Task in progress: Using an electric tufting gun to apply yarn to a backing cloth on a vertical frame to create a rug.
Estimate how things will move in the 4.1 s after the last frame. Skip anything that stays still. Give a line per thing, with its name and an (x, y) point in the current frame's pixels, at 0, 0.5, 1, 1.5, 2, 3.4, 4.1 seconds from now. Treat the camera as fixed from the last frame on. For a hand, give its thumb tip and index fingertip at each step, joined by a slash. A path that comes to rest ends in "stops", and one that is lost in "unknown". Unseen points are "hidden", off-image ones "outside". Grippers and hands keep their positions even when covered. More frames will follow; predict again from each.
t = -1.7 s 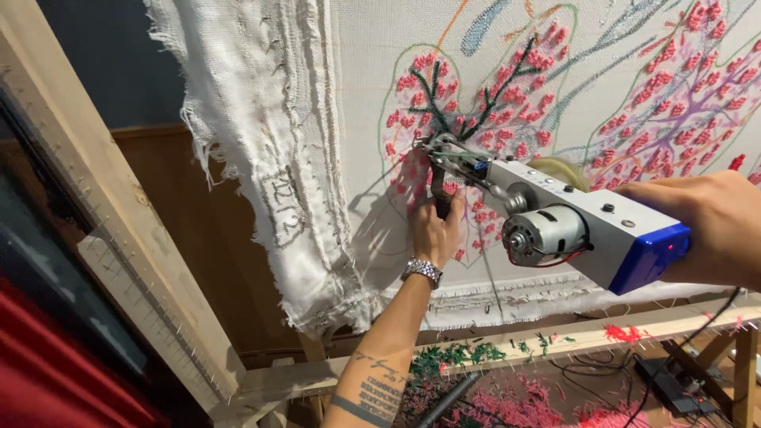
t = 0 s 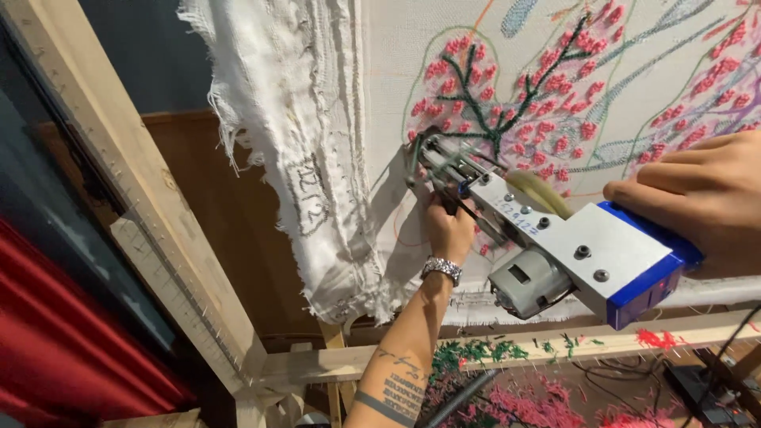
white and blue electric tufting gun: (541, 238) (528, 240) (689, 210) (726, 251) (715, 263) (701, 273) (678, 282)
left hand: (465, 197)/(462, 197) (455, 206)/(456, 218) (539, 215)/(527, 208) (440, 157)/(417, 134) (484, 177)/(476, 128) (562, 254)/(561, 230) (572, 258)/(573, 262)

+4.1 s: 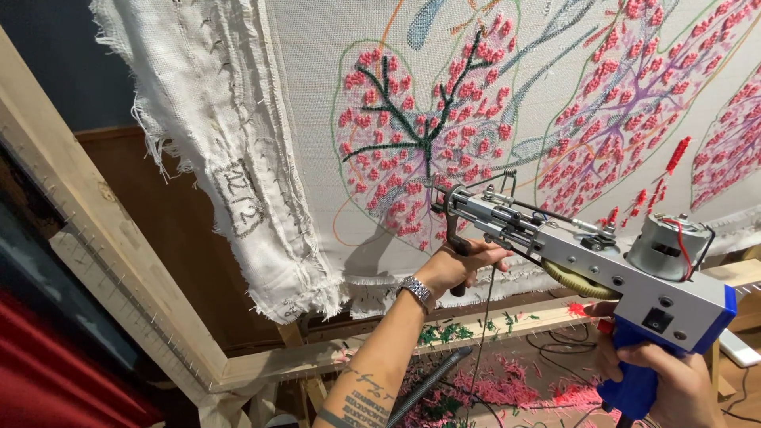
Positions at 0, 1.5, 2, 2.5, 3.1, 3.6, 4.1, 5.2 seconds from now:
white and blue electric tufting gun: (594, 266) (571, 279) (517, 310) (495, 308) (460, 302) (449, 308) (449, 308) (424, 295)
left hand: (502, 253)/(507, 257) (479, 247)/(466, 260) (439, 275)/(432, 282) (429, 279)/(422, 280) (395, 259)/(382, 279) (389, 255)/(373, 270) (388, 254)/(376, 271) (367, 245)/(354, 253)
right hand: (627, 356)/(600, 317) (578, 357)/(573, 323) (530, 387)/(525, 352) (509, 387)/(508, 356) (449, 366)/(458, 352) (433, 375)/(437, 354) (438, 377)/(441, 352) (431, 367)/(440, 338)

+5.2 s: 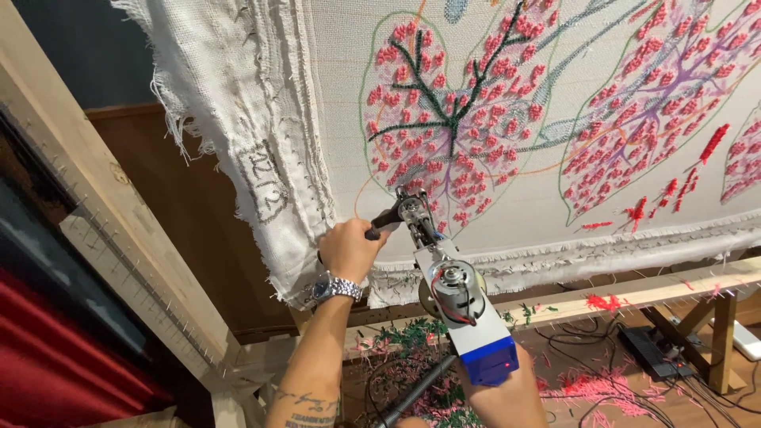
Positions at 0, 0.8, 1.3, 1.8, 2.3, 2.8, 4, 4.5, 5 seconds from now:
white and blue electric tufting gun: (449, 285) (467, 287) (473, 282) (476, 278) (480, 280) (480, 277) (447, 282) (464, 276) (470, 269)
left hand: (389, 231)/(374, 238) (387, 222)/(371, 230) (389, 209)/(372, 216) (391, 206)/(371, 215) (391, 206)/(373, 213) (391, 207)/(369, 216) (380, 205)/(361, 203) stops
right hand: (457, 360)/(466, 330) (457, 354)/(460, 333) (456, 350)/(458, 335) (456, 343)/(454, 321) (458, 347)/(463, 323) (461, 346)/(459, 325) (434, 355)/(446, 331) (441, 344)/(441, 324) (449, 339)/(448, 319)

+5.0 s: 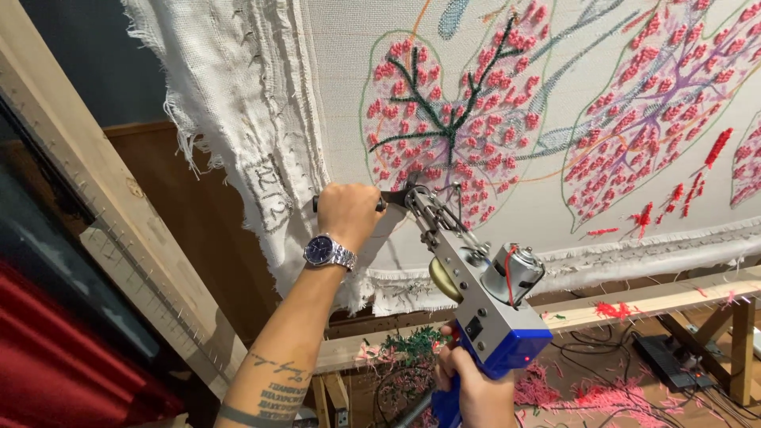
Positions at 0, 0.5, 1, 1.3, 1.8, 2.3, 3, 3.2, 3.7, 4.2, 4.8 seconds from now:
white and blue electric tufting gun: (473, 282) (483, 282) (488, 278) (491, 279) (492, 272) (512, 251) (513, 249) (510, 250) (504, 246) (501, 248) (583, 278)
left hand: (382, 218)/(362, 217) (388, 208)/(370, 206) (394, 208)/(377, 205) (398, 207)/(379, 206) (406, 195)/(385, 200) (404, 187)/(391, 189) (415, 189)/(397, 189) (414, 183)/(397, 184) (418, 177)/(401, 184) (417, 177)/(405, 178) (445, 216)/(418, 165)
right hand: (452, 350)/(452, 331) (458, 347)/(455, 325) (465, 347)/(460, 326) (467, 345)/(465, 324) (472, 340)/(474, 316) (489, 328)/(480, 303) (485, 321)/(479, 297) (485, 321)/(480, 299) (483, 317)/(483, 296) (486, 324)/(485, 303) (582, 363)/(581, 328)

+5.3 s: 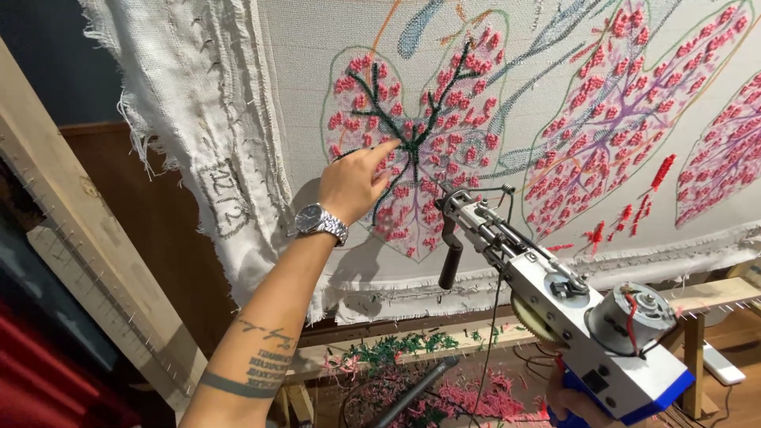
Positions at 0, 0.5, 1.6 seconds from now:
left hand: (390, 173)/(397, 142) (379, 187)/(384, 146) (369, 242)/(374, 244)

